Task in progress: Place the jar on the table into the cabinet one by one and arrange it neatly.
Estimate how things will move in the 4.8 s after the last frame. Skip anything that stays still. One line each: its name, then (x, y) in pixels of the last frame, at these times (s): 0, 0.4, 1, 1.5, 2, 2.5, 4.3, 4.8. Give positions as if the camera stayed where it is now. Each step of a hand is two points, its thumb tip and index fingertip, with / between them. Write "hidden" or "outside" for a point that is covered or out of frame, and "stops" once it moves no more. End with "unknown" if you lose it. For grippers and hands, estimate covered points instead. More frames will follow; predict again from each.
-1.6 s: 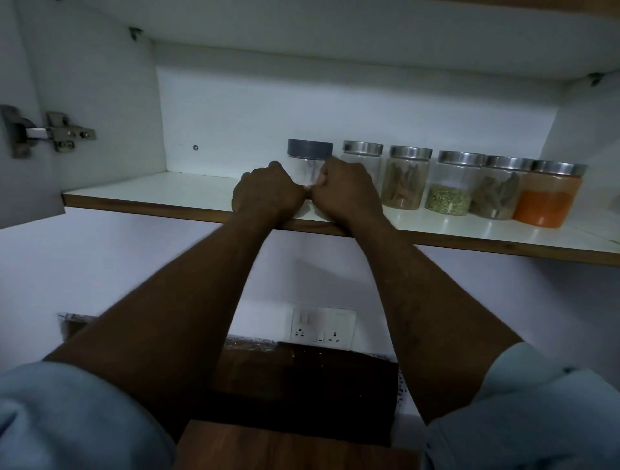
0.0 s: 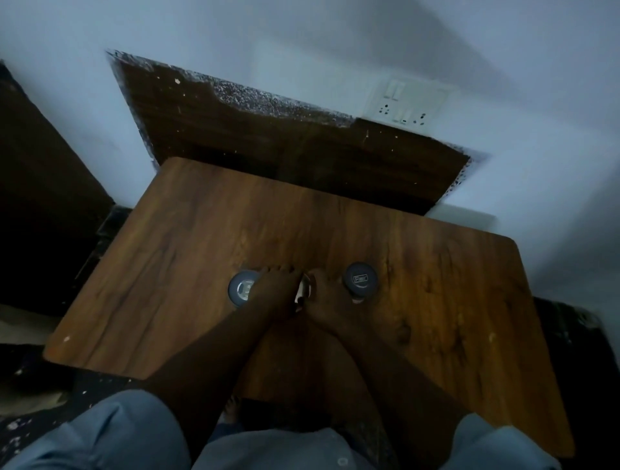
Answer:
steel-lidded cloves jar: (303, 291) (327, 246) outside outside outside outside hidden hidden
grey-lidded coriander powder jar: (244, 289) (244, 289) hidden hidden hidden hidden (248, 290) (259, 268)
right hand: (300, 295)/(304, 274) (330, 256)/(347, 229) outside outside outside outside (250, 300)/(255, 272) (264, 297)/(282, 246)

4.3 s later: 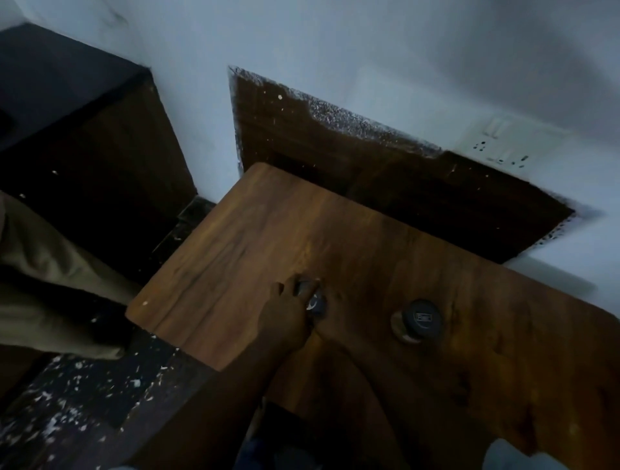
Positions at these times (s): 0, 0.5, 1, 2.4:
grey-lidded coriander powder jar: (311, 301) (328, 282) (454, 123) outside
left hand: (311, 319)/(315, 278) (343, 287)/(315, 261) (449, 90)/(431, 99) outside
right hand: (309, 312)/(317, 285) (325, 312)/(350, 265) (449, 137)/(499, 106) outside

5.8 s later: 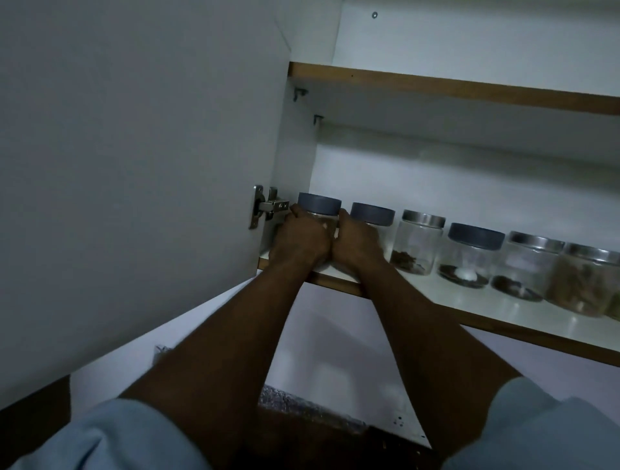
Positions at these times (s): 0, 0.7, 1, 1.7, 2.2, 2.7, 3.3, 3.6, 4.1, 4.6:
left hand: (324, 228)/(297, 210) (337, 230)/(296, 209) (328, 232)/(303, 212) (328, 233)/(311, 212) (321, 235)/(309, 217) (322, 241)/(309, 229) (324, 237)/(309, 234) (326, 233)/(311, 230) (324, 236)/(314, 238) (329, 234)/(315, 236)

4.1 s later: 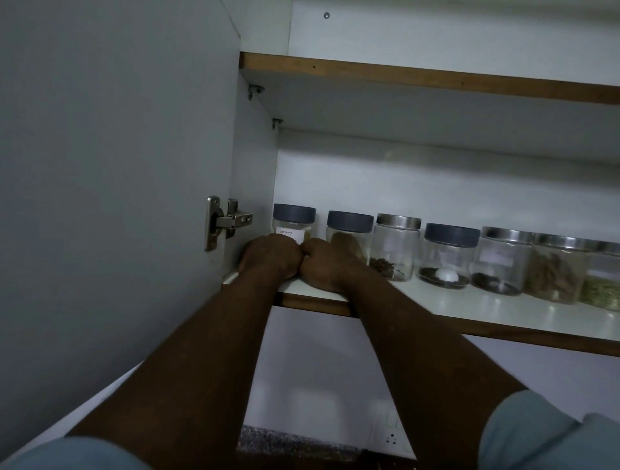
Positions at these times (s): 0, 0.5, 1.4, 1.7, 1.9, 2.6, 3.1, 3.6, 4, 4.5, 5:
grey-lidded coriander powder jar: (348, 239) (348, 239) (337, 237) (331, 238) (333, 239) (338, 240) (340, 242) (335, 239) stops
left hand: (297, 249)/(285, 253) (302, 246)/(287, 250) (317, 260)/(307, 264) (316, 257)/(309, 255) (316, 261)/(309, 256) (319, 264)/(315, 250) (318, 264)/(305, 259) (315, 263)/(309, 255) stops
right hand: (300, 265)/(297, 261) (308, 264)/(308, 261) (321, 231)/(352, 211) (314, 230)/(351, 213) (325, 235)/(350, 217) (322, 229)/(358, 212) (329, 237)/(353, 217) (318, 243)/(350, 216) (332, 253)/(350, 219) (339, 256)/(356, 205) (323, 258)/(347, 220)

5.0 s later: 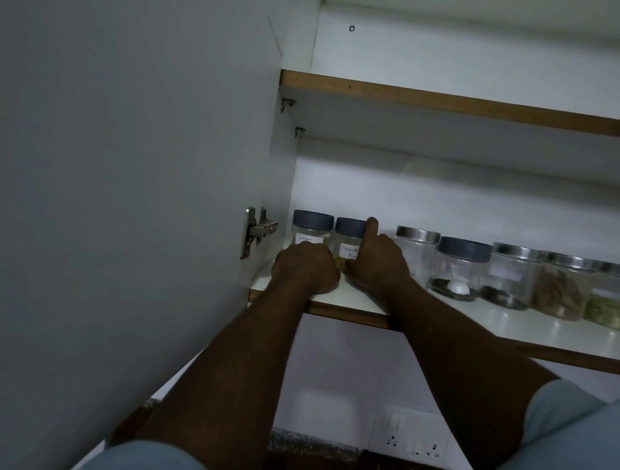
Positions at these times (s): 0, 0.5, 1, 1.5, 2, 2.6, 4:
steel-lidded cloves jar: (417, 254) (417, 254) (417, 254) (405, 256) (400, 257) (396, 255) (393, 250)
left hand: (333, 270)/(326, 260) (332, 269)/(325, 259) (331, 271)/(326, 262) (352, 271)/(347, 273) (381, 282)/(362, 281) (402, 283)/(372, 274) (388, 286)/(367, 289)
right hand: (339, 265)/(364, 230) (343, 262)/(370, 220) (350, 247)/(379, 213) (391, 252)/(417, 226) (392, 260)/(411, 231) (387, 261)/(412, 227) (387, 267)/(420, 219)

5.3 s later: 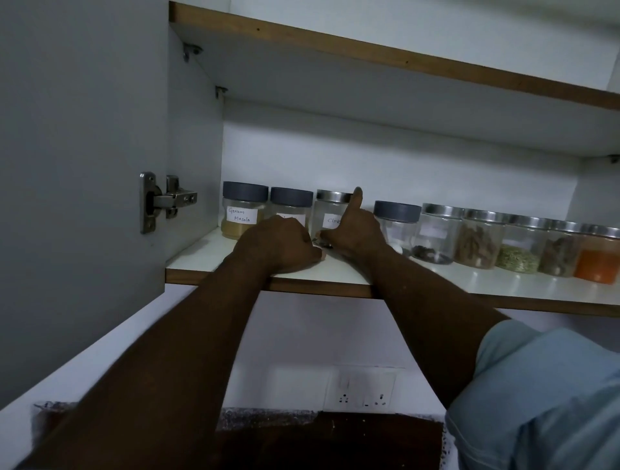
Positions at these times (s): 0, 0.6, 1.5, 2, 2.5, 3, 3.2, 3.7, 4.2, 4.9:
grey-lidded black pepper jar: (395, 227) (394, 231) (385, 229) (382, 229) (382, 229) (382, 227) (379, 226) stops
left hand: (322, 251)/(307, 252) (325, 250)/(313, 250) (346, 255)/(341, 250) (355, 251)/(353, 242) (357, 253)/(358, 235) (362, 251)/(366, 240) (361, 252)/(365, 241) (361, 251)/(365, 238) (361, 248)/(358, 249) (432, 275)/(401, 275)
right hand: (319, 236)/(362, 187) (383, 223)/(421, 198) (374, 247)/(401, 212) (370, 244)/(397, 212) (364, 243)/(397, 212) (373, 243)/(397, 217) (372, 242)/(395, 219) (369, 240)/(390, 221) (369, 239)/(392, 223) (367, 238)/(393, 226)

